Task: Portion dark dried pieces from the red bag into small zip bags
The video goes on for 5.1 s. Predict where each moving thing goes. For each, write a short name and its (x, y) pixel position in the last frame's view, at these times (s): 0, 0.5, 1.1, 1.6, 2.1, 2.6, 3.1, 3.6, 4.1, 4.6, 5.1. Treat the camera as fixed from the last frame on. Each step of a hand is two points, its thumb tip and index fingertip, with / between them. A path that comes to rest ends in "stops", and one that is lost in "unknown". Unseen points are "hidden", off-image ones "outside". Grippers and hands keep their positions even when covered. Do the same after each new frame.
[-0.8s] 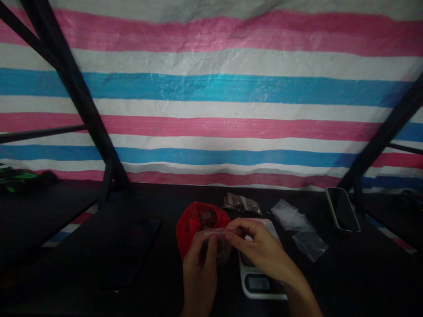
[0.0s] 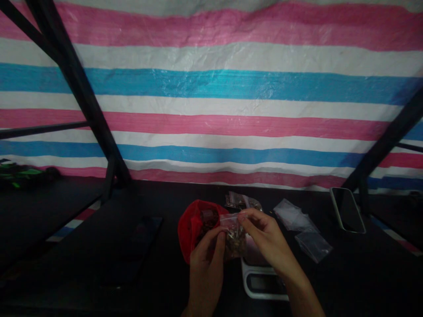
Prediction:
small clear zip bag: (233, 236) (265, 230) (265, 232) (265, 232) (269, 210) (261, 204) stops
small clear zip bag: hidden hidden hidden hidden hidden hidden (286, 205) (224, 251) (223, 255) (216, 264) (194, 247)
left hand: (226, 231)/(228, 231) (213, 231)/(219, 231) (216, 234)/(222, 236) (216, 234)/(221, 236) (216, 237)/(220, 237) (206, 238)/(211, 238) (208, 241)/(214, 241) (223, 246)/(221, 229) (240, 267)/(223, 233) (234, 269)/(223, 248) (198, 240)/(194, 233)
right hand: (236, 213)/(234, 221) (273, 215)/(273, 214) (279, 218)/(275, 222) (280, 218)/(275, 222) (286, 200)/(279, 206) (290, 206)/(285, 203) (286, 201)/(285, 202) (225, 245)/(222, 246) (229, 247)/(225, 243) (232, 257)/(222, 246) (205, 218)/(205, 218)

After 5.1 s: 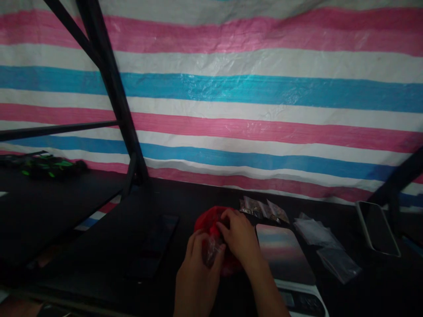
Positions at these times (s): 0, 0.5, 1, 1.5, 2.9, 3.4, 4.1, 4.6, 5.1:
small clear zip bag: (212, 250) (193, 244) (190, 240) (205, 251) (216, 246) (219, 243) (207, 246) (188, 247) (187, 247)
small clear plastic scoop cup: (227, 227) (232, 235) (226, 233) hidden (233, 226) (225, 229) (227, 232) (220, 235) (222, 235)
red plastic bag of dried pieces: (217, 234) (217, 234) (219, 241) (225, 241) (225, 241) (225, 241) (225, 241) (217, 244) (215, 243)
left hand: (217, 243)/(211, 236) (206, 234)/(200, 236) (208, 229)/(200, 231) (216, 243)/(203, 232) (225, 239)/(215, 229) (229, 245)/(217, 223) (213, 242)/(200, 231) (199, 241)/(189, 234) (198, 235)/(186, 231)
right hand: (222, 222)/(221, 221) (236, 242)/(231, 234) (226, 239)/(224, 233) (239, 240)/(237, 241) (240, 227)/(237, 225) (234, 239)/(224, 233) (233, 236)/(229, 232) (225, 240)/(223, 236) (224, 235)/(222, 234)

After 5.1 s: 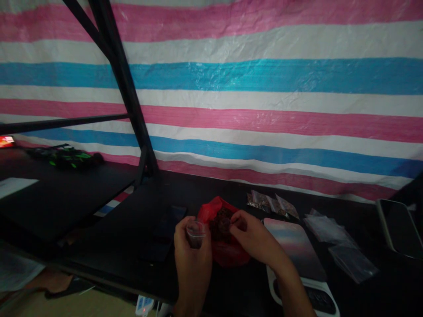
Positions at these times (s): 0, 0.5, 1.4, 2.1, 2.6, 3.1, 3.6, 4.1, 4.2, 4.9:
small clear zip bag: (195, 235) (215, 234) (204, 235) (189, 232) (190, 236) (199, 258) (195, 258) (226, 226) (222, 226) (222, 232)
small clear plastic scoop cup: (229, 226) (229, 220) (231, 222) (219, 224) (234, 229) (224, 240) (240, 231) (240, 224) (240, 223) (228, 215)
left hand: (205, 224)/(194, 220) (223, 227)/(212, 220) (214, 228)/(200, 222) (204, 227)/(190, 221) (204, 231)/(191, 224) (215, 247)/(198, 239) (213, 241)/(193, 238) (236, 216)/(229, 209) (232, 222)/(224, 214) (231, 228)/(221, 213)
right hand: (231, 226)/(229, 225) (236, 222)/(234, 219) (236, 225)/(232, 221) (221, 230)/(218, 225) (239, 233)/(235, 229) (234, 250)/(228, 243) (244, 232)/(240, 233) (246, 231)/(243, 230) (246, 228)/(244, 226) (237, 223)/(230, 212)

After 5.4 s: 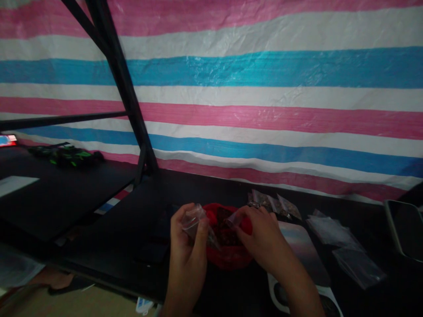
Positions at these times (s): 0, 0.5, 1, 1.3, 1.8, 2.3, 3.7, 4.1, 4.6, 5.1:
small clear zip bag: (198, 225) (199, 226) (188, 220) (214, 225) (210, 226) (201, 225) (189, 214) (181, 216) (222, 228) (221, 226)
small clear plastic scoop cup: (233, 220) (229, 220) (225, 220) (231, 211) (229, 203) (235, 216) hidden hidden (237, 216) (227, 211)
red plastic bag of dried pieces: (226, 237) (226, 237) (226, 237) (226, 237) (226, 237) (226, 237) (217, 232) (223, 229) stops
left hand: (204, 218)/(191, 208) (207, 213)/(198, 213) (199, 214)/(185, 208) (221, 226)/(213, 212) (218, 222)/(209, 210) (204, 228)/(198, 212) (198, 218)/(193, 205) (197, 207)/(178, 200) (230, 227)/(228, 222) (227, 222)/(224, 213)
right hand: (241, 226)/(234, 222) (224, 223)/(222, 219) (230, 219)/(229, 220) (238, 212)/(235, 209) (236, 214)/(231, 203) (235, 217)/(235, 212) (221, 218)/(221, 215) (234, 216)/(233, 219) (244, 216)/(244, 215) (233, 222)/(227, 214)

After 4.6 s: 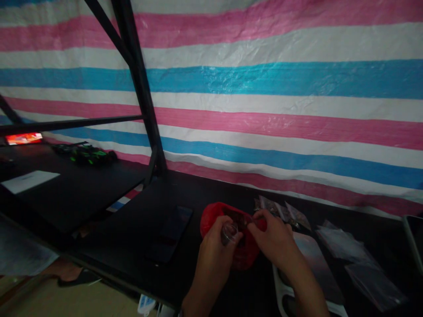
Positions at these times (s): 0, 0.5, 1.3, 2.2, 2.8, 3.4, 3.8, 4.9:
small clear zip bag: (229, 232) (228, 231) (219, 226) (305, 253) (310, 260) (310, 260) (310, 260) (295, 240)
small clear plastic scoop cup: (243, 222) (234, 216) (233, 221) (231, 216) stops
left hand: (238, 232)/(235, 227) (235, 228)/(231, 217) (228, 235)/(216, 208) (253, 238)/(259, 239) (266, 255)/(282, 260) (267, 254)/(282, 259) (254, 244)/(263, 241) (264, 246)/(264, 234)
right hand: (252, 222)/(251, 221) (241, 227)/(235, 219) (240, 227)/(232, 219) (311, 230)/(314, 238) (332, 233)/(322, 235) (326, 234)/(315, 238) (313, 234)/(305, 238) (312, 220)/(310, 229)

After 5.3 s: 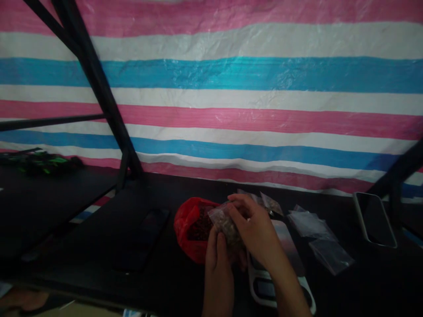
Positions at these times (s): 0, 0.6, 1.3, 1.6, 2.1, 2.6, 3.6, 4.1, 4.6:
small clear zip bag: (225, 225) (213, 236) (217, 234) (216, 227) (270, 238) (269, 241) (269, 241) (246, 246) (187, 247)
left hand: (219, 229)/(217, 221) (208, 230)/(217, 228) (211, 234)/(210, 230) (211, 233)/(207, 218) (209, 233)/(208, 218) (222, 239)/(222, 229) (223, 244)/(228, 236) (260, 256)/(234, 227) (194, 230)/(183, 226)
right hand: (229, 204)/(227, 199) (208, 216)/(205, 215) (209, 217)/(207, 214) (214, 212)/(216, 208) (274, 218)/(277, 226) (291, 212)/(288, 216) (279, 220)/(273, 220) (248, 234)/(247, 243) (214, 213)/(208, 210)

